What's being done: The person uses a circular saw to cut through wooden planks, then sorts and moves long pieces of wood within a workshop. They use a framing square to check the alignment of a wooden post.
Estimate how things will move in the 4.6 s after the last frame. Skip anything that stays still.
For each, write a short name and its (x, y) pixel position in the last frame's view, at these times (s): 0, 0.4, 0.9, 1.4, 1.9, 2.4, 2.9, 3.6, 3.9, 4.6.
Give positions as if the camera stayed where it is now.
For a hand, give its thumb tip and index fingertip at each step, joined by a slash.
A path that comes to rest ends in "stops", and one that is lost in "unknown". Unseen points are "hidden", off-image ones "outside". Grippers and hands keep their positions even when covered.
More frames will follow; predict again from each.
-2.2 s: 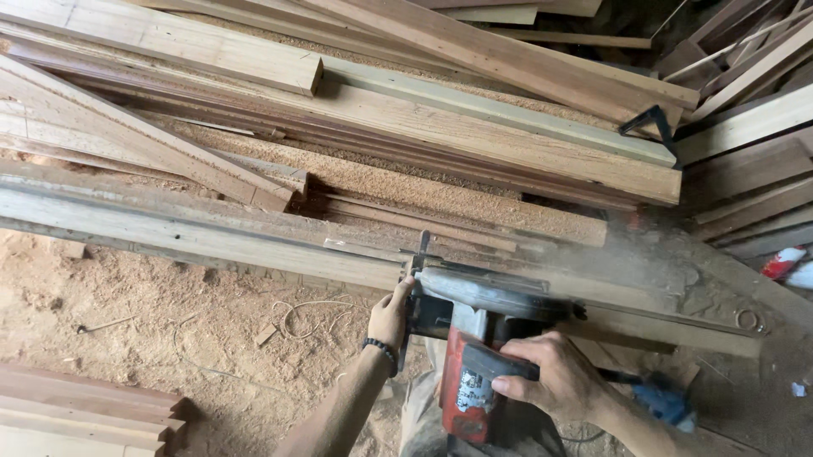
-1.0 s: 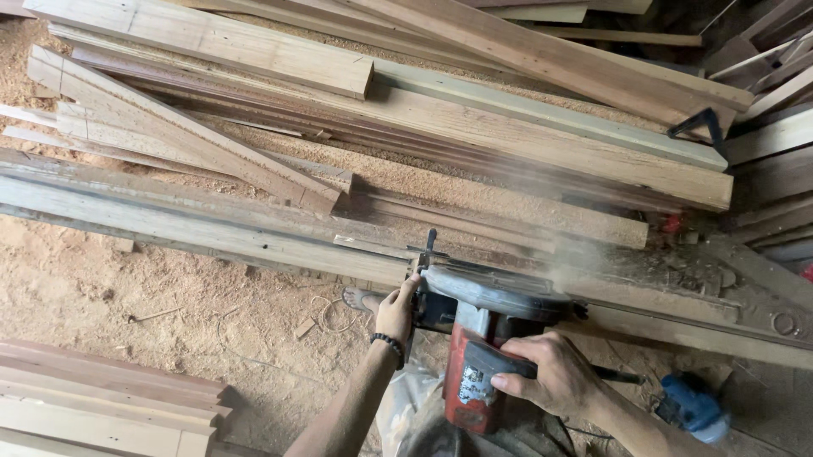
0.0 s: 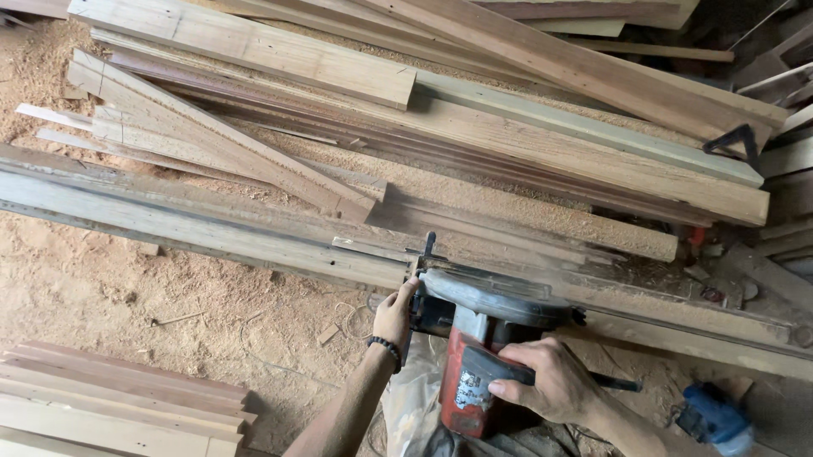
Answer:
red and grey circular saw: (480, 333) (450, 328) (411, 319) (374, 310) (338, 301) (306, 291) (270, 287) (214, 273) (196, 268) (141, 255)
left hand: (416, 286)/(417, 309) (388, 281)/(390, 307) (356, 273)/(355, 300) (323, 265)/(334, 286) (290, 256)/(304, 279) (261, 249)/(283, 269) (233, 243)/(243, 267) (184, 232)/(187, 260) (166, 229)/(181, 254) (114, 218)/(128, 243)
right hand: (493, 390)/(520, 389) (455, 384)/(479, 383) (407, 372)/(441, 371) (364, 361)/(402, 360) (317, 348)/(358, 350) (276, 339)/(321, 340) (236, 334)/(277, 333) (169, 317)/(216, 321) (145, 315)/(190, 317) (81, 302)/(134, 305)

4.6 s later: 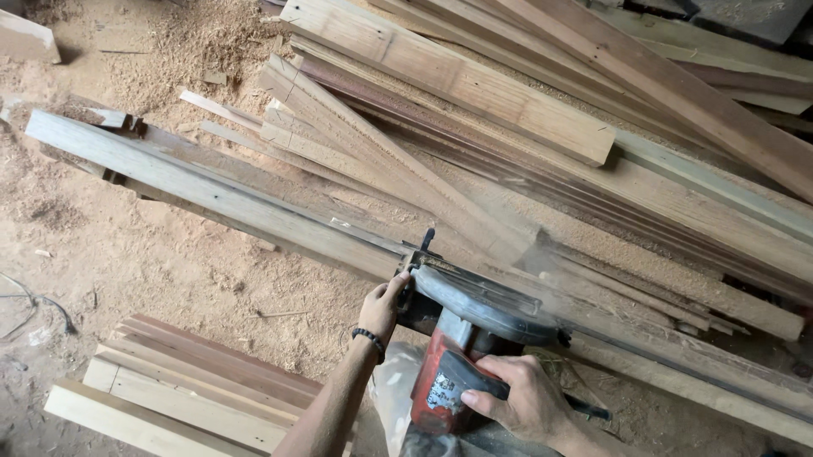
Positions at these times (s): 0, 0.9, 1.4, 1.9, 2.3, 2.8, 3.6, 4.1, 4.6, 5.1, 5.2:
red and grey circular saw: (465, 336) (404, 313) (366, 300) (332, 288) (308, 277) (276, 261) (224, 241) (185, 224) (156, 214) (128, 205) (122, 204)
left hand: (407, 280)/(407, 303) (351, 260)/(352, 282) (322, 249)/(319, 273) (288, 237)/(298, 258) (268, 225)/(274, 246) (240, 212)/(254, 232) (192, 192)/(207, 218) (159, 181)/(160, 209) (138, 172)/(125, 200) (115, 166)/(98, 192) (109, 167)/(120, 185)
right hand: (467, 401)/(481, 396) (391, 372)/(414, 367) (349, 356)/(381, 356) (301, 339)/(339, 338) (272, 323)/(307, 322) (236, 305)/(272, 312) (176, 282)/(219, 290) (130, 266)/(177, 274) (89, 252)/(140, 260) (55, 242)/(110, 242) (38, 239)/(93, 240)

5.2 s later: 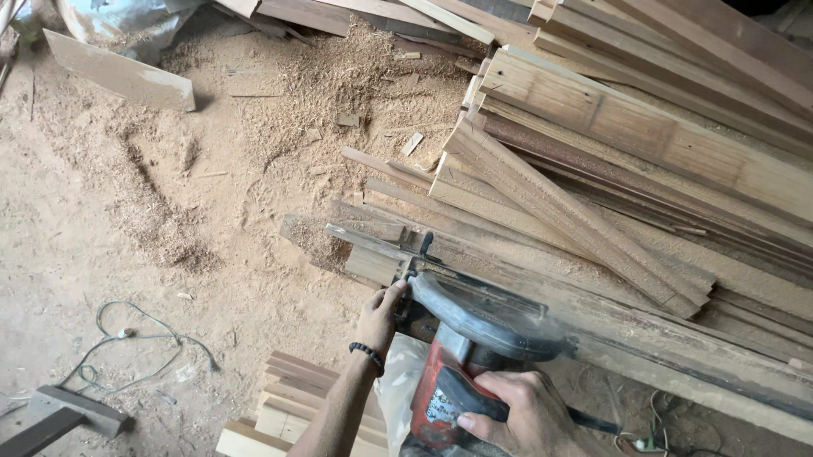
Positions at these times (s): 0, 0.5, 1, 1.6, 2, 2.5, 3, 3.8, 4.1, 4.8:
red and grey circular saw: (464, 349) (433, 334) (397, 313) (359, 295) (281, 263) (344, 257) outside outside outside outside
left hand: (403, 290)/(410, 305) (369, 279)/(377, 292) (333, 274)/(346, 282) (303, 264)/(311, 276) (213, 239)/(238, 241) (247, 178)/(253, 207) (763, 397)/(734, 388) outside outside outside
right hand: (464, 426)/(476, 405) (421, 410)/(443, 397) (367, 399)/(405, 384) (319, 375)/(345, 353) (232, 349)/(278, 333) (289, 382)/(327, 337) outside outside outside unknown

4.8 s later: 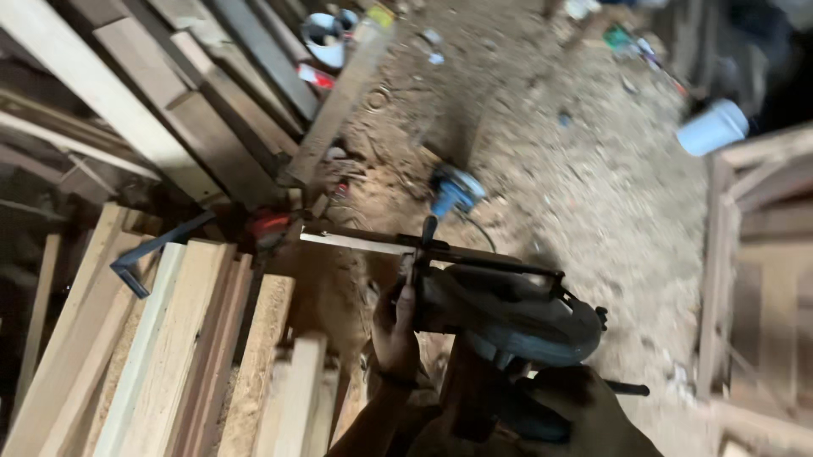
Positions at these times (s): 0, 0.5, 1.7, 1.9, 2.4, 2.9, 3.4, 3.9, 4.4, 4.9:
red and grey circular saw: (498, 330) (369, 134) (355, 166) (355, 166) hidden hidden hidden hidden hidden hidden
long pale wooden plank: (302, 400) (302, 400) (302, 400) (302, 400) (302, 400) outside outside outside outside outside
left hand: (408, 298)/(416, 285) (334, 141)/(349, 158) (334, 201)/(340, 209) (307, 249)/(312, 252) (359, 408)/(359, 399) (310, 352)/(337, 409) (420, 291)/(431, 333) (458, 331)/(457, 318) (446, 335)/(441, 326) (371, 315)/(339, 293)

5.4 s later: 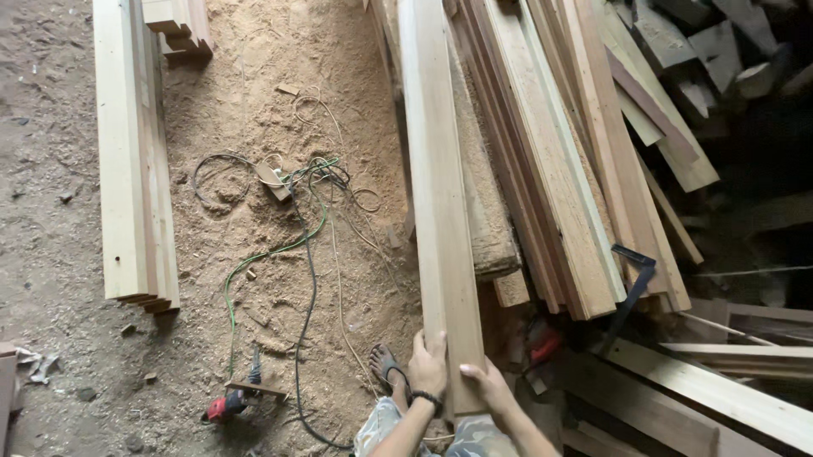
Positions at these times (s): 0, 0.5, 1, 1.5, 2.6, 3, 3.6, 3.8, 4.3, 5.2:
long pale wooden plank: (438, 197) (417, 192) (399, 84) (414, 40) (735, 103) (769, 151) (723, 206) (703, 220) (719, 207) (727, 98)
dark metal framing square: (644, 274) (644, 274) (644, 274) (644, 274) (644, 274) (617, 281) (585, 289) (586, 314) (587, 386) (577, 371)
tan wooden board: (508, 286) (508, 286) (508, 286) (508, 286) (508, 286) (508, 286) (508, 286) (508, 286) (508, 286) (479, 227)
left hand: (447, 339)/(434, 337) (436, 347)/(411, 320) (348, 271)/(335, 249) (330, 194)/(321, 176) (601, 296)/(581, 288) (699, 306)/(649, 295) (665, 274)/(627, 252) (669, 271)/(629, 253) (662, 277)/(630, 260) (504, 306)/(496, 307)
right hand: (469, 372)/(464, 361) (460, 369)/(461, 356) (365, 306)/(374, 295) (332, 221)/(342, 237) (630, 297)/(620, 301) (684, 298)/(676, 308) (591, 341)/(596, 330) (568, 331)/(574, 334) (588, 392)/(583, 397) (523, 306)/(529, 322)

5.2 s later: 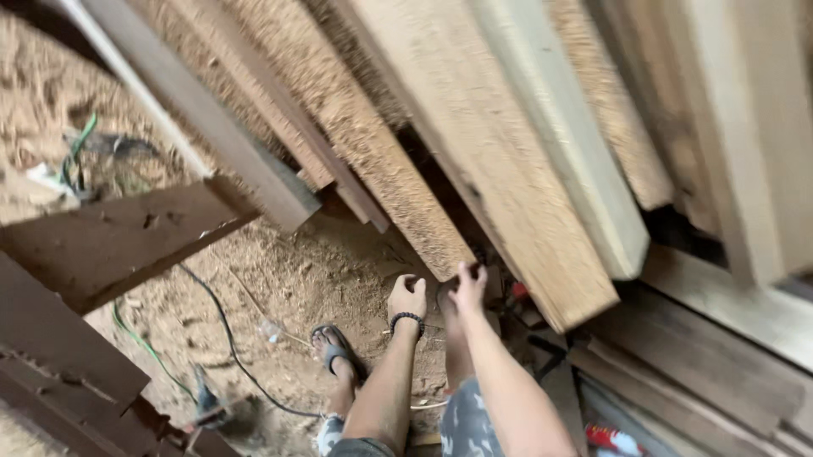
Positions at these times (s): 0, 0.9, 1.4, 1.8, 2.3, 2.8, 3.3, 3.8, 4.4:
tan wooden board: (362, 140) (297, 70) outside outside hidden hidden outside outside (39, 338)
left hand: (428, 280)/(419, 277) (472, 274)/(415, 253) (481, 410)/(368, 320) outside/(272, 436) outside unknown
right hand: (461, 263)/(483, 270) (486, 259)/(464, 278) unknown

